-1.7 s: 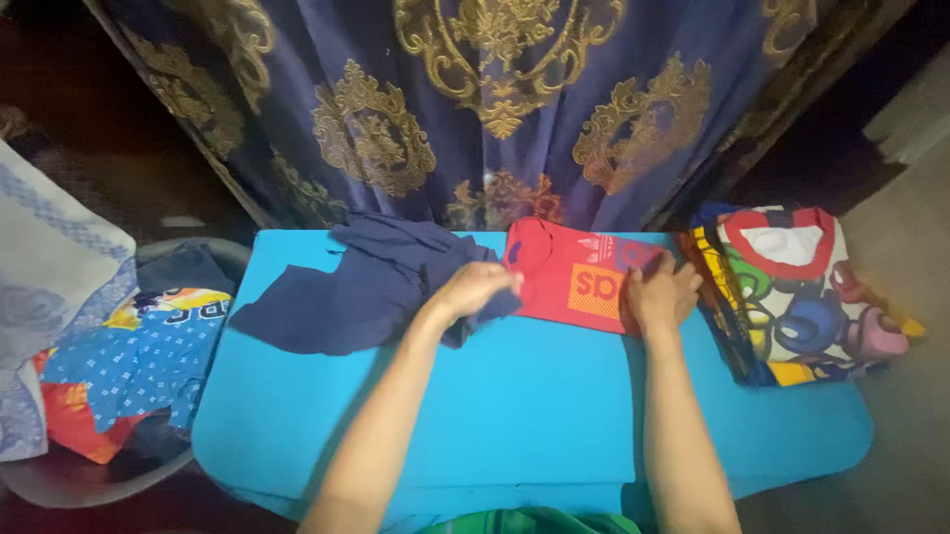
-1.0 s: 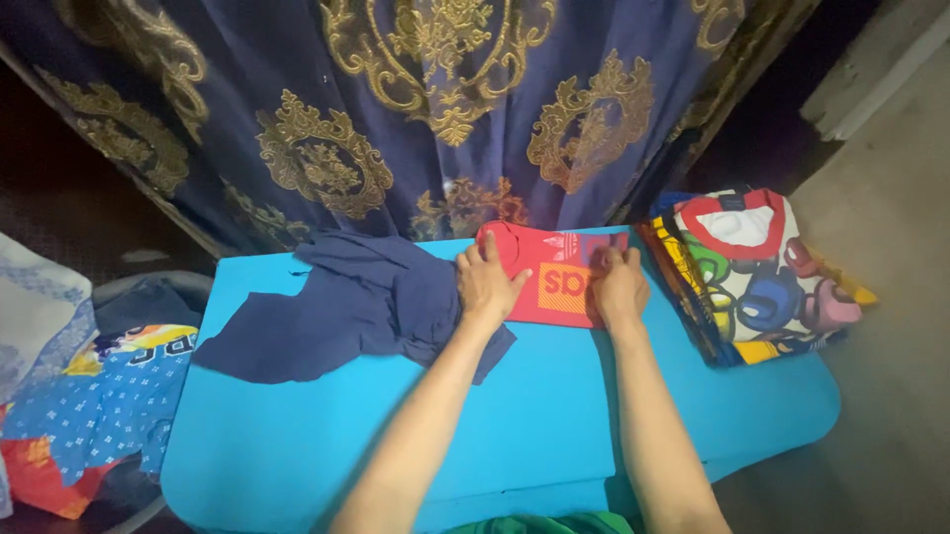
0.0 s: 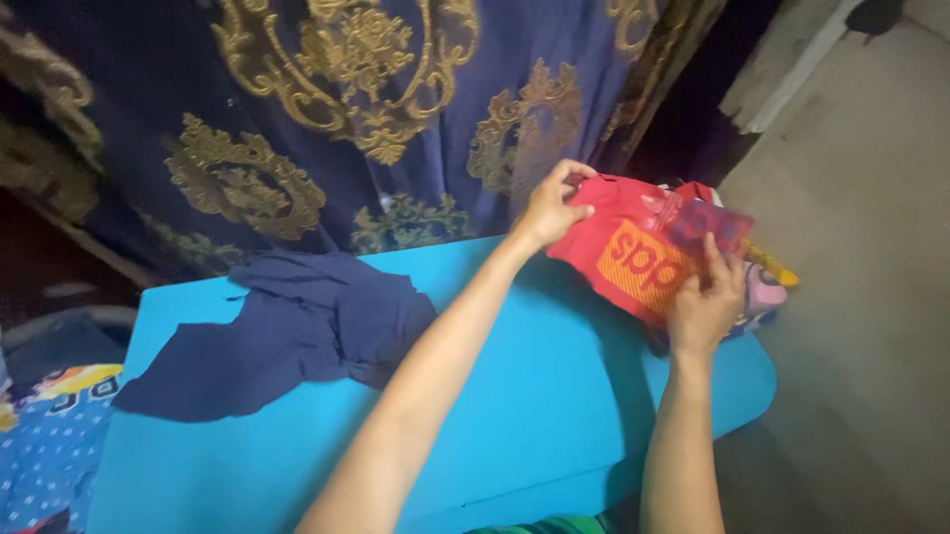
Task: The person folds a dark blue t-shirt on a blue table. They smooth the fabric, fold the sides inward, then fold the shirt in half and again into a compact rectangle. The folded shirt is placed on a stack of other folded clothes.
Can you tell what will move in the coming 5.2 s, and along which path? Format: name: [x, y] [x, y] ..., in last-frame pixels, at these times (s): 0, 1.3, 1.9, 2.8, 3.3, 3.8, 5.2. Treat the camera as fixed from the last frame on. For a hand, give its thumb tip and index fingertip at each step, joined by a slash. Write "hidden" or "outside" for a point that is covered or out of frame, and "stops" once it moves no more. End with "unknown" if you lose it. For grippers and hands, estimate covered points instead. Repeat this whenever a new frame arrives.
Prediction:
red Adidas t-shirt: [650, 246] [693, 245] [686, 251] [690, 259] [679, 252] stops
dark blue t-shirt: [289, 335] [289, 335] [289, 335] [294, 343] [298, 339] [299, 345] [352, 328]
left hand: [593, 213]/[593, 172] [612, 286]/[615, 246] [394, 291]/[376, 277] [395, 295]/[379, 281] [392, 269]/[384, 270] [411, 290]/[414, 289] [398, 281]/[391, 279]
right hand: [698, 276]/[711, 230] [752, 287]/[789, 261] [458, 289]/[462, 270] [610, 212]/[626, 178] [443, 282]/[452, 261] [423, 326]/[413, 317] [524, 245]/[518, 228]

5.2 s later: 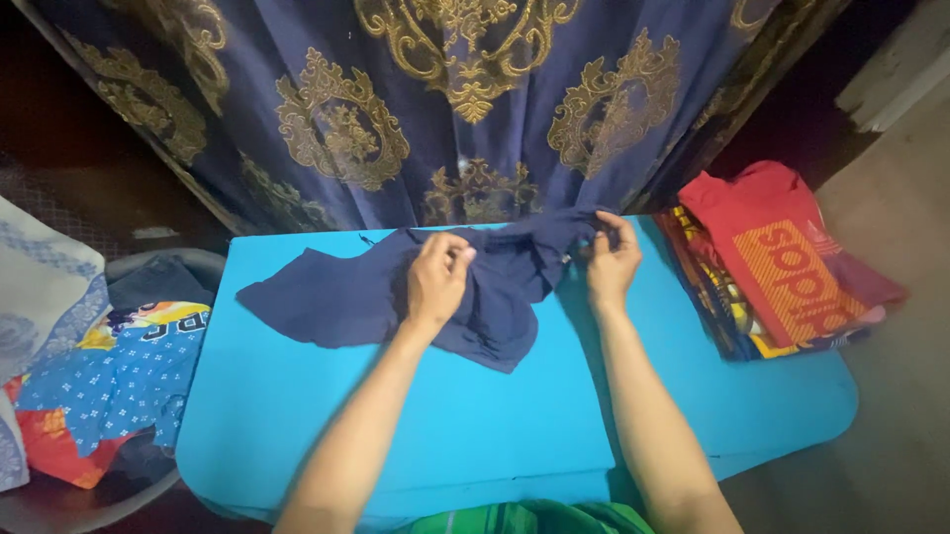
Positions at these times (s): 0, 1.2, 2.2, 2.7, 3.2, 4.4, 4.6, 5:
dark blue t-shirt: [423, 291] [441, 315] [516, 323] [536, 302] [517, 227] [506, 340] [493, 345] [505, 342]
left hand: [471, 252]/[465, 249] [504, 286]/[505, 275] [517, 280]/[514, 275] [528, 331]/[505, 264] [441, 255]/[442, 216] [414, 222]/[409, 223] [445, 237]/[424, 219] [460, 283]/[458, 275]
right hand: [599, 232]/[596, 214] [557, 267]/[550, 252] [504, 286]/[514, 229] [596, 239]/[597, 221] [593, 237]/[568, 218] [588, 221]/[588, 222] [508, 293]/[532, 242] [572, 251]/[573, 240]

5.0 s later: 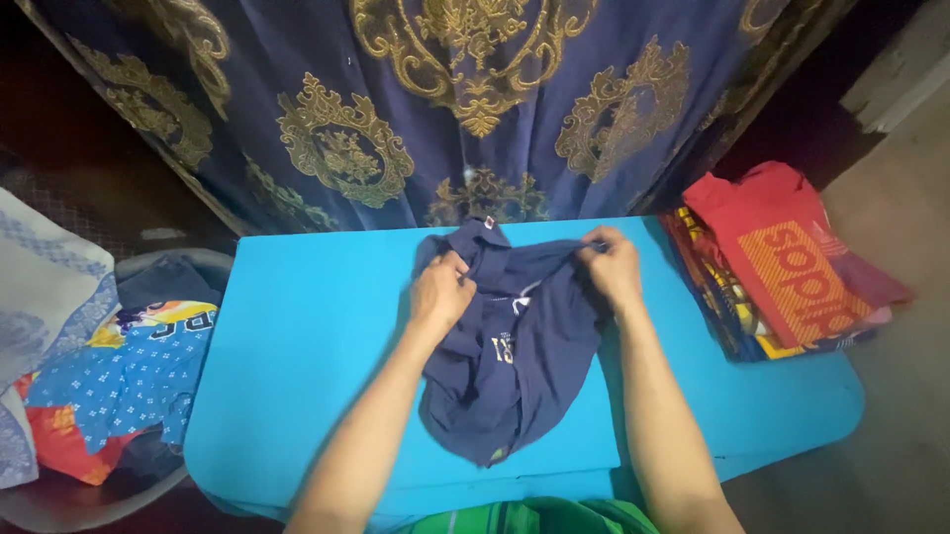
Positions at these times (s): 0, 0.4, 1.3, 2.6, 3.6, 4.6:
dark blue t-shirt: [511, 341] [520, 324] [495, 245] [483, 297] [492, 278] [488, 264]
left hand: [466, 282]/[464, 273] [491, 261]/[491, 253] [405, 228]/[407, 221] [439, 256]/[436, 240] [415, 370]/[416, 346] [294, 305]/[315, 280]
right hand: [580, 251]/[581, 239] [558, 266]/[557, 212] [577, 224]/[587, 216] [555, 240]/[573, 218] [686, 230]/[689, 214] [690, 261]/[693, 251]

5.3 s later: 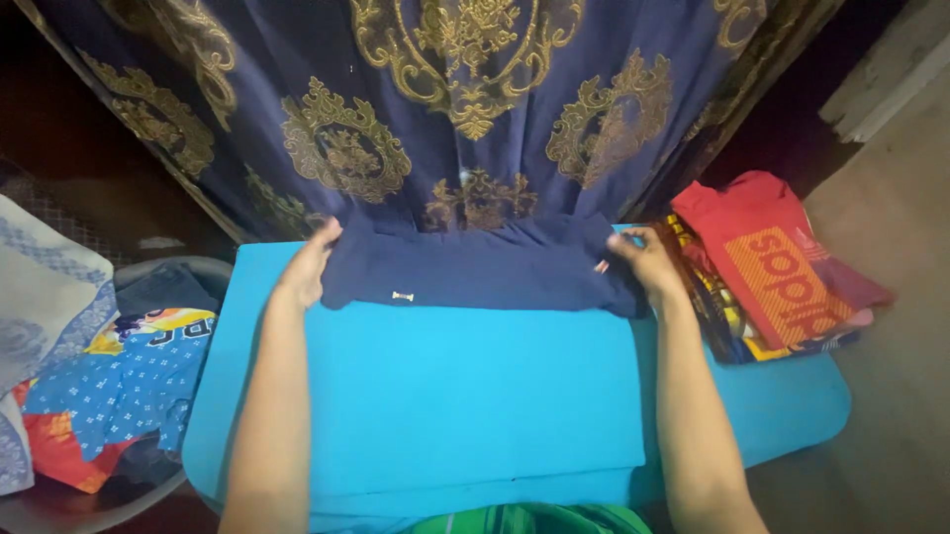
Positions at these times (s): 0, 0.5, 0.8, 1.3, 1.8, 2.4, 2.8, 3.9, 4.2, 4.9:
dark blue t-shirt: [478, 267] [475, 265] [467, 269] [465, 315] [473, 309] stops
left hand: [345, 220]/[350, 229] [325, 255]/[322, 240] [277, 266]/[272, 244] [288, 367]/[284, 351] [360, 296]/[373, 264] [397, 263]/[389, 260] [426, 299]/[410, 264] [392, 258]/[379, 240] [380, 288]/[363, 263] [376, 281]/[357, 258]
right hand: [602, 241]/[619, 230] [612, 263]/[632, 213] [647, 247]/[649, 221] [633, 330]/[640, 307] [610, 250]/[613, 224] [557, 257]/[562, 242] [518, 281]/[524, 251] [556, 241]/[576, 223] [510, 271]/[520, 238] [564, 272]/[573, 244]

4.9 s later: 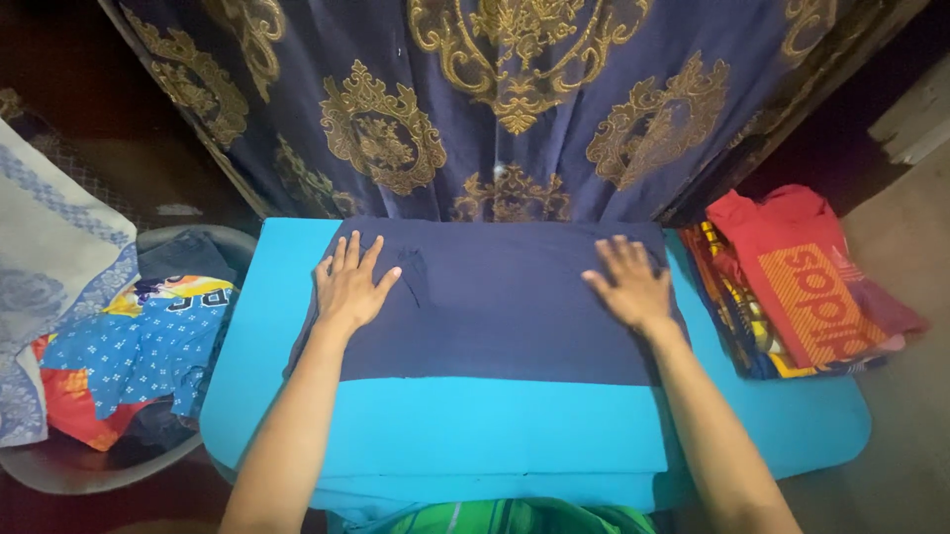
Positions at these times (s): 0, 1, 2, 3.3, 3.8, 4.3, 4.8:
dark blue t-shirt: [494, 300] [495, 304] [500, 328] [500, 328] [500, 328] [500, 328] [492, 327]
left hand: [398, 267]/[379, 241] [358, 304]/[336, 282] [451, 296]/[434, 268] [496, 278]/[479, 243] [424, 243]/[395, 219] [400, 230]/[371, 214] [356, 225]/[351, 225]
right hand: [588, 272]/[598, 244] [636, 302]/[659, 285] [544, 301]/[557, 278] [510, 299]/[506, 263] [604, 249]/[624, 227] [590, 255]/[600, 230] [621, 253]/[628, 250]

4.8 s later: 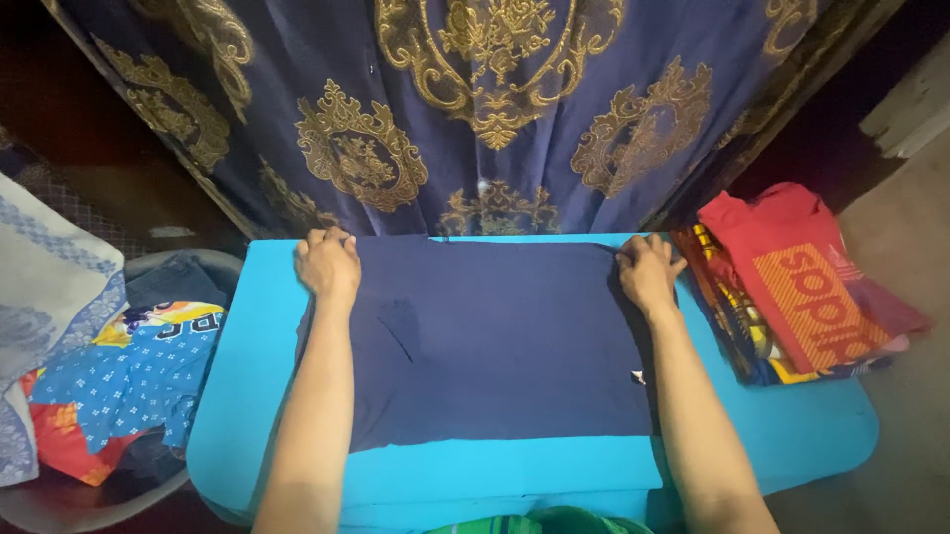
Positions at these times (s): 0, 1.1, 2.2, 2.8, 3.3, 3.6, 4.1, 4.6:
dark blue t-shirt: [490, 338] [487, 367] [497, 307] stops
left hand: [350, 240]/[344, 240] [324, 301]/[322, 275] [380, 270]/[370, 263] [406, 335]/[395, 317] [432, 356]/[416, 332] [421, 343]/[419, 333] [463, 290]/[461, 263] [420, 270]/[397, 247]
right hand: [618, 258]/[625, 255] [659, 306]/[655, 288] [569, 272]/[582, 248] [585, 267]/[599, 246] [599, 263]/[616, 246] [599, 262]/[617, 244] [483, 288]/[486, 258] [586, 303]/[586, 290]

